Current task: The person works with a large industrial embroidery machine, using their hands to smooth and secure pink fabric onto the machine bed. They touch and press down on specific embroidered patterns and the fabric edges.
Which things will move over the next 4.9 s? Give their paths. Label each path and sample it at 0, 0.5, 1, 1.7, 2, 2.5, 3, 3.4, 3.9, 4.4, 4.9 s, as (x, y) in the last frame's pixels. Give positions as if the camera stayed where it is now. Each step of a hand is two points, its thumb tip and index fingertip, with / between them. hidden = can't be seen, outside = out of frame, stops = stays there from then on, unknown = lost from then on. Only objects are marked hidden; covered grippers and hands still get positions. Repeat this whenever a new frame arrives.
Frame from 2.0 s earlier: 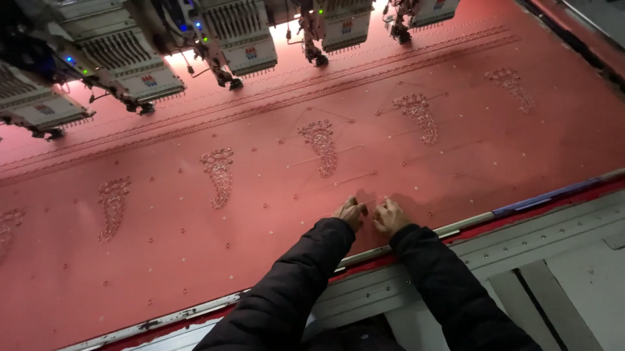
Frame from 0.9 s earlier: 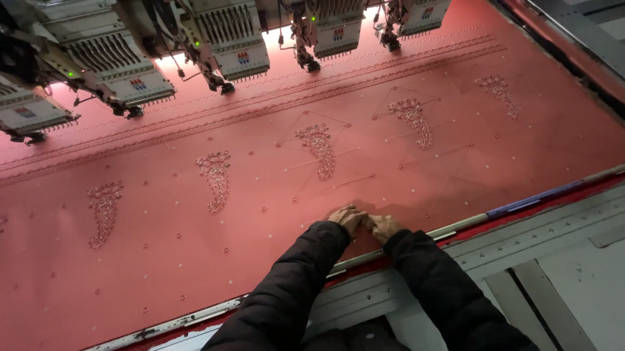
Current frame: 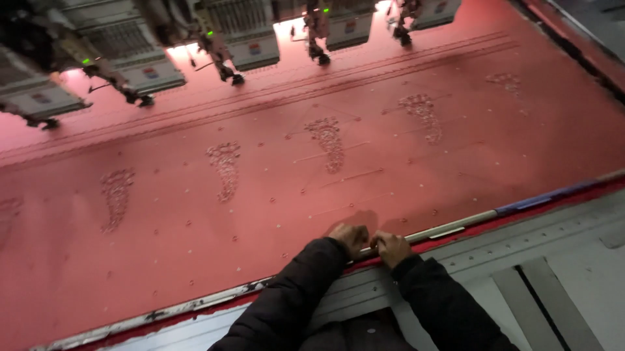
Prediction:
left hand: (369, 242)/(365, 241) (303, 229)/(305, 228) (325, 230)/(322, 228) (310, 219)/(308, 222) (330, 216)/(326, 218) (334, 209)/(339, 214) (333, 221)/(330, 214) (331, 224)/(330, 218) (339, 239)/(337, 232) (361, 224)/(357, 223) (370, 212)/(360, 209)
right hand: (378, 241)/(372, 243) (336, 224)/(333, 220) (328, 223)/(326, 220) (321, 224)/(314, 224) (328, 223)/(328, 227) (356, 229)/(349, 230) (339, 228)/(336, 205) (342, 225)/(331, 208) (347, 220)/(343, 225) (373, 217)/(374, 222) (372, 212)/(370, 199)

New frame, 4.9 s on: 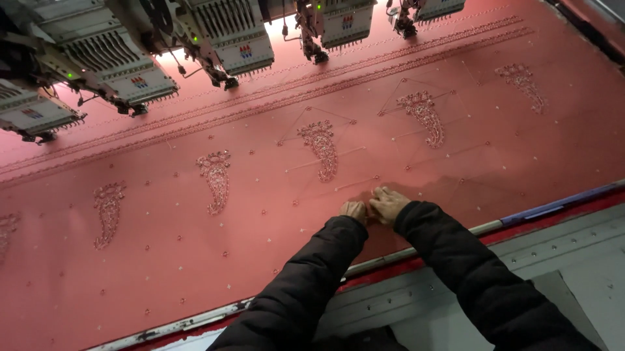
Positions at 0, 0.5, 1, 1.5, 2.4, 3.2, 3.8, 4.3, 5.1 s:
left hand: (373, 217)/(362, 213) (369, 225)/(363, 214) (367, 236)/(365, 230) (318, 229)/(316, 222) (320, 223)/(321, 226) (320, 223)/(318, 222) (310, 229)/(307, 218) (310, 230)/(308, 218) (320, 227)/(317, 220)
right hand: (375, 217)/(372, 204) (378, 218)/(372, 213) (377, 229)/(362, 221) (343, 228)/(341, 229) (330, 220)/(331, 218) (332, 220)/(332, 218) (327, 222)/(327, 218) (315, 226)/(313, 222) (322, 219)/(322, 220)

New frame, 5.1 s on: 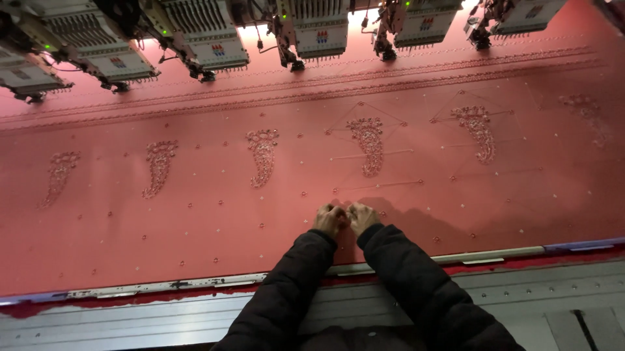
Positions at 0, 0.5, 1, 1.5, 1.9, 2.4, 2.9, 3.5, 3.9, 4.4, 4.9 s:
left hand: (344, 222)/(342, 214) (333, 217)/(330, 209) (324, 220)/(324, 215) (332, 219)/(327, 217) (330, 212)/(326, 212) (325, 212)/(325, 212) (324, 216)/(323, 214) (348, 203)/(347, 206) (361, 218)/(358, 209) (347, 208)/(348, 202) (328, 207)/(334, 204)
right hand: (349, 214)/(349, 214) (341, 214)/(341, 212) (334, 220)/(337, 217) (333, 230)/(339, 221) (336, 216)/(336, 212) (334, 216)/(335, 214) (328, 225)/(329, 207) (354, 209)/(353, 210) (383, 201)/(381, 207) (355, 216)/(353, 209) (340, 206)/(341, 210)

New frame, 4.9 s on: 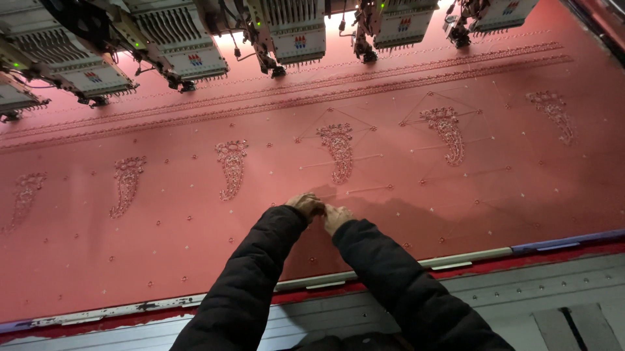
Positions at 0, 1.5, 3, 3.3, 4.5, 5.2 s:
left hand: (317, 214)/(323, 211) (379, 222)/(374, 220) (378, 175)/(380, 177) (389, 167)/(391, 168) (377, 166)/(384, 164) (393, 176)/(396, 182)
right hand: (328, 213)/(329, 217) (384, 196)/(382, 196) (396, 194)/(398, 197) (388, 197)/(392, 204) (411, 208)/(410, 208) (385, 145)/(375, 147)

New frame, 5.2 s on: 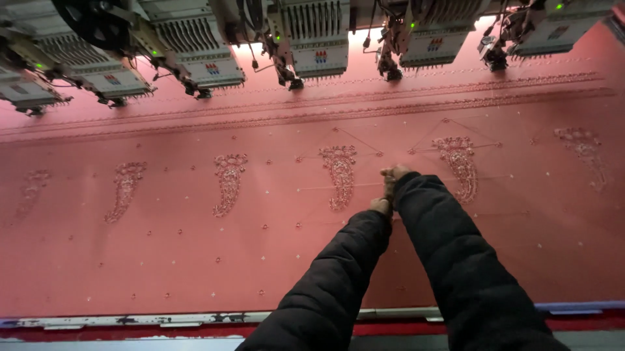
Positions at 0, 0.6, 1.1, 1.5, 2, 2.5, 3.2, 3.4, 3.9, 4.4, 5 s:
left hand: (396, 203)/(398, 210) (372, 247)/(373, 248) (332, 231)/(325, 218) (331, 221)/(326, 213) (344, 214)/(344, 209) (336, 223)/(335, 220) (335, 242)/(334, 240) (337, 223)/(337, 223) (329, 233)/(320, 219) (330, 221)/(325, 212) (329, 223)/(330, 219)
right hand: (388, 171)/(378, 172) (393, 230)/(385, 227) (355, 222)/(363, 214) (361, 216)/(363, 210) (363, 211)/(365, 207) (348, 226)/(343, 220) (361, 251)/(355, 254) (382, 224)/(377, 228) (352, 229)/(360, 211) (357, 219)/(359, 210) (353, 219)/(352, 221)

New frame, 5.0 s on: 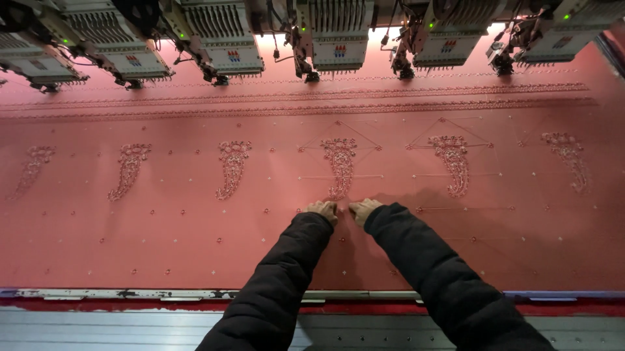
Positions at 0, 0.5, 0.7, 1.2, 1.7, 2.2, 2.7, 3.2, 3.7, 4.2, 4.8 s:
left hand: (333, 215)/(334, 212) (339, 223)/(340, 211) (344, 232)/(341, 235) (320, 218)/(328, 222) (320, 188)/(322, 197) (331, 184)/(326, 177) (334, 185)/(332, 181) (315, 222)/(318, 227) (343, 203)/(327, 183) (337, 192)/(333, 189) (355, 216)/(348, 219)
right hand: (357, 213)/(355, 215) (344, 233)/(344, 233) (345, 243)/(348, 245) (368, 228)/(369, 225) (368, 216)/(369, 213) (372, 196)/(374, 190) (366, 183)/(367, 183) (346, 229)/(344, 233) (357, 196)/(357, 175) (348, 182)/(348, 178) (367, 229)/(360, 230)

